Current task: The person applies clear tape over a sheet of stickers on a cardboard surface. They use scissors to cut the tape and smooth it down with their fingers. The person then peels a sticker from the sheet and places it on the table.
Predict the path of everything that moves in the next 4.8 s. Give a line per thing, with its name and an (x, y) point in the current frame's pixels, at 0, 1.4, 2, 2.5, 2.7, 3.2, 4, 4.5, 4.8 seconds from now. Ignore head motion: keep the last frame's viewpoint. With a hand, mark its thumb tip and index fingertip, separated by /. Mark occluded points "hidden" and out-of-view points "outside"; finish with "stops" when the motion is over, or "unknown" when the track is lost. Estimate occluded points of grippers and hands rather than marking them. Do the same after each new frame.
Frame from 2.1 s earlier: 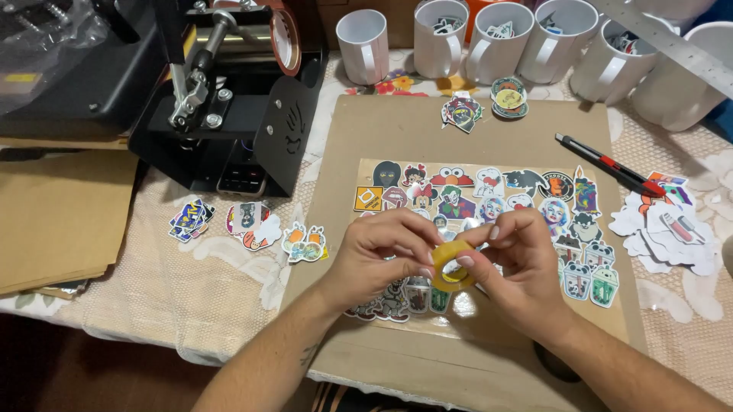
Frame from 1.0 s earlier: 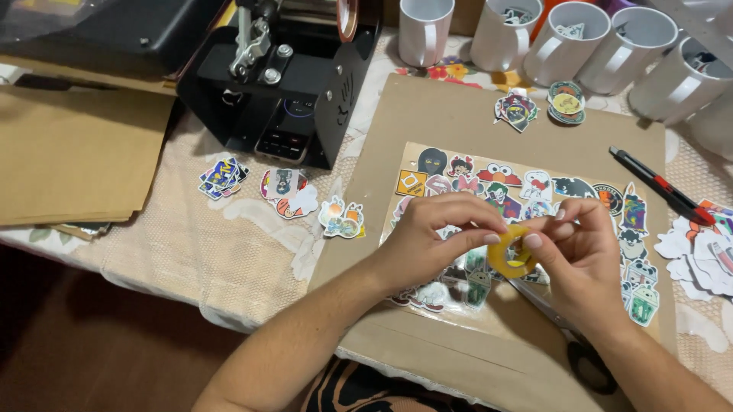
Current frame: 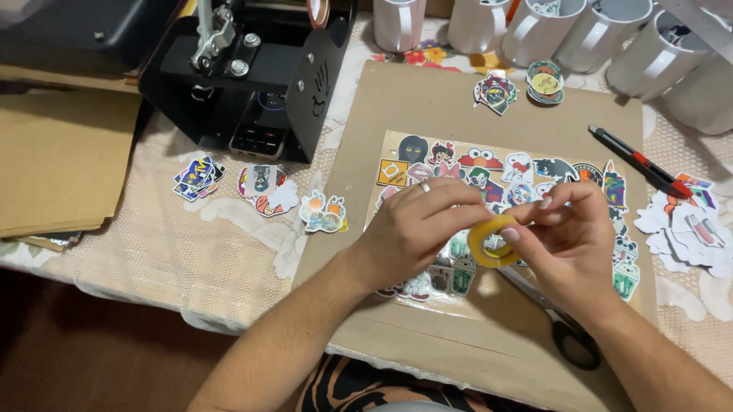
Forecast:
small yellowish roll of clear tape: (495, 241) (497, 238) (493, 226) (499, 214) (497, 215) stops
left hand: (451, 214)/(488, 210) (471, 214)/(484, 210) (460, 215)/(465, 206) (469, 218)/(481, 209) (470, 215)/(481, 208) (474, 211)/(481, 203) (468, 211)/(475, 201) (469, 211)/(476, 201) (465, 206)/(471, 200)
right hand: (510, 230)/(547, 211) (503, 229)/(542, 210) (504, 230)/(532, 204) (499, 231)/(496, 227) (497, 232)/(494, 228) (495, 235)/(490, 231) (492, 232)/(489, 228) stops

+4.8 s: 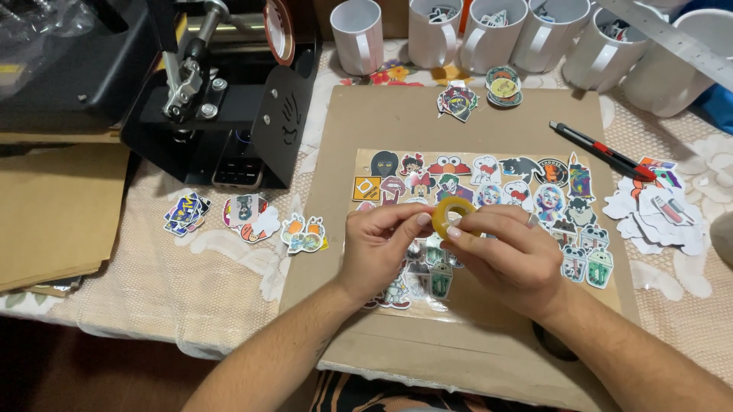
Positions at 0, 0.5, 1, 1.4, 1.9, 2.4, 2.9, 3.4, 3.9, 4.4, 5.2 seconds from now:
small yellowish roll of clear tape: (455, 219) (454, 217) (454, 217) (453, 217) (454, 216) (451, 219) (452, 241) (453, 240) (455, 242) (438, 229) (433, 229)
left hand: (429, 215)/(433, 209) (430, 213)/(436, 207) (429, 213)/(435, 209) (428, 211)/(434, 207) (430, 213)/(436, 207) (429, 220)/(427, 201) (445, 254)/(448, 233) (446, 252)/(446, 235) (460, 272)/(461, 245) (452, 253)/(447, 240) (447, 247)/(442, 239)
right hand: (454, 238)/(448, 235) (454, 237)/(444, 235) (453, 237)/(445, 237) (450, 237)/(441, 240) (452, 234)/(444, 236) (467, 228)/(465, 208) (472, 227)/(459, 211) (467, 225)/(456, 211) (475, 226)/(461, 212) (463, 246)/(457, 248) (463, 242)/(452, 246)

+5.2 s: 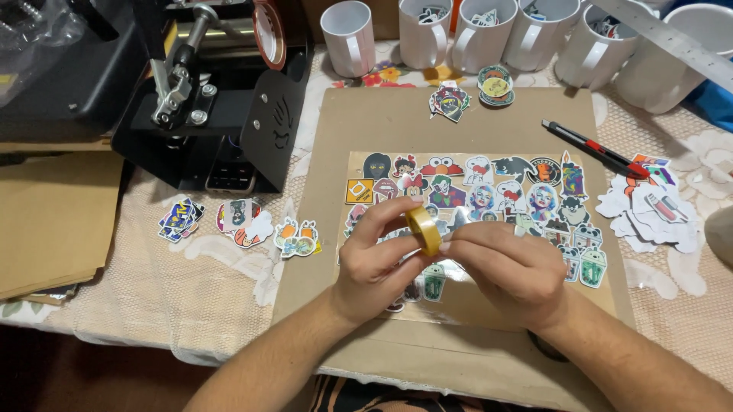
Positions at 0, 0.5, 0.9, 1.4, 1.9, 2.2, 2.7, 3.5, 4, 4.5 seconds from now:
left hand: (438, 248)/(433, 240) (437, 245)/(432, 237) (429, 237)/(428, 235) (427, 237)/(428, 236) (437, 244)/(432, 235) stops
right hand: (453, 243)/(442, 247) (451, 236)/(450, 238) (450, 238)/(449, 241) (450, 239)/(446, 245) (458, 235)/(447, 244) (462, 241)/(443, 247) (462, 250)/(445, 251) (466, 258)/(442, 256) (460, 255)/(442, 256) (463, 244)/(446, 250)

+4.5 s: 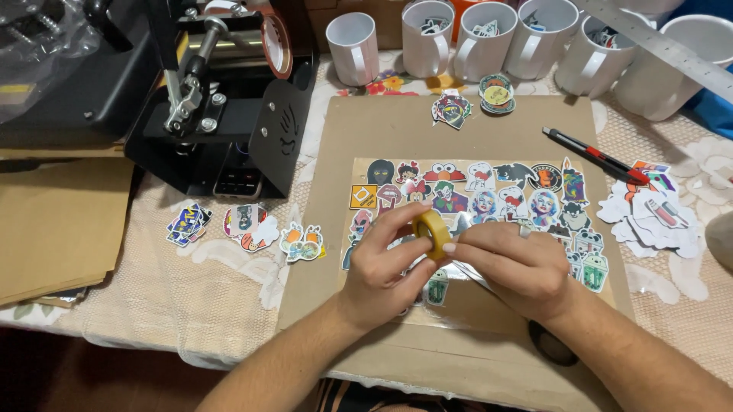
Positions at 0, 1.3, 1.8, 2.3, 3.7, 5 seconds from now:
small yellowish roll of clear tape: (431, 235) (429, 233) (427, 230) (429, 230) (452, 233) (457, 241)
left hand: (443, 250)/(438, 243) (443, 244)/(437, 239) (442, 244)/(437, 236) (444, 247)/(440, 237) (426, 229)/(431, 220) (437, 244)/(438, 238)
right hand: (467, 247)/(451, 253) (455, 239)/(453, 242) (455, 237)/(448, 242) (459, 233)/(450, 243) (452, 242)/(451, 227) (454, 236)/(444, 210)

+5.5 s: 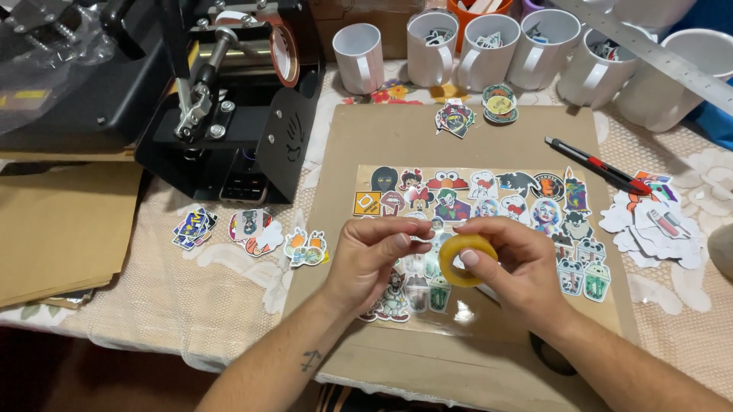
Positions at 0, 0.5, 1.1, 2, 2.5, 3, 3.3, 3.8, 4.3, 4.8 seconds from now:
small yellowish roll of clear tape: (467, 260) (464, 263) (442, 239) (447, 252) (447, 265) stops
black and red utility knife: (598, 167) (598, 167) (592, 167) (487, 242) (492, 270) (489, 272) stops
left hand: (412, 239)/(417, 228) (412, 244)/(402, 241) (435, 246)/(425, 235) (458, 289)/(429, 238) (464, 292)/(439, 254) stops
right hand: (462, 254)/(458, 227) (456, 256)/(450, 234) (545, 148)/(554, 136) (492, 246)/(477, 251) (472, 289)/(480, 275) stops

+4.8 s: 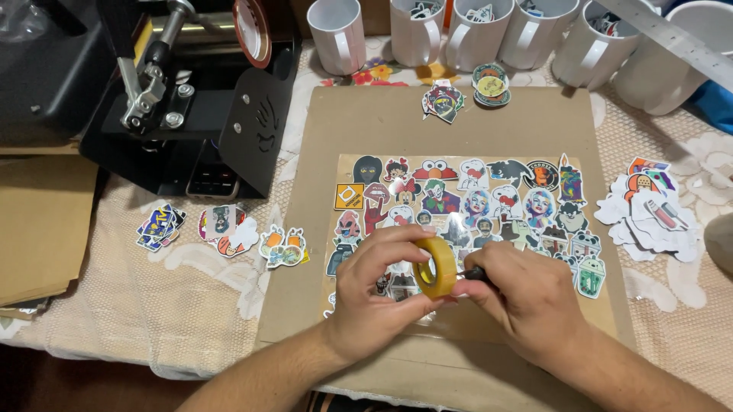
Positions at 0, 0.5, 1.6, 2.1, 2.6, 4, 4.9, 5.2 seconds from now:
black and red utility knife: (478, 275) (476, 275) (478, 271) (476, 272) (499, 243) (588, 157) stops
left hand: (452, 292)/(425, 258) (451, 292)/(425, 258) (454, 294)/(425, 257) (454, 290)/(428, 258) (454, 305)/(423, 238) (458, 303)/(441, 243) (449, 288)/(435, 231) (446, 281)/(435, 230)
right hand: (461, 289)/(471, 273) (462, 287)/(470, 274) (470, 280)/(468, 270) (466, 278)/(471, 273) (495, 259)/(488, 247) (512, 281)/(515, 307) (473, 311)/(457, 290) (469, 304)/(452, 280)

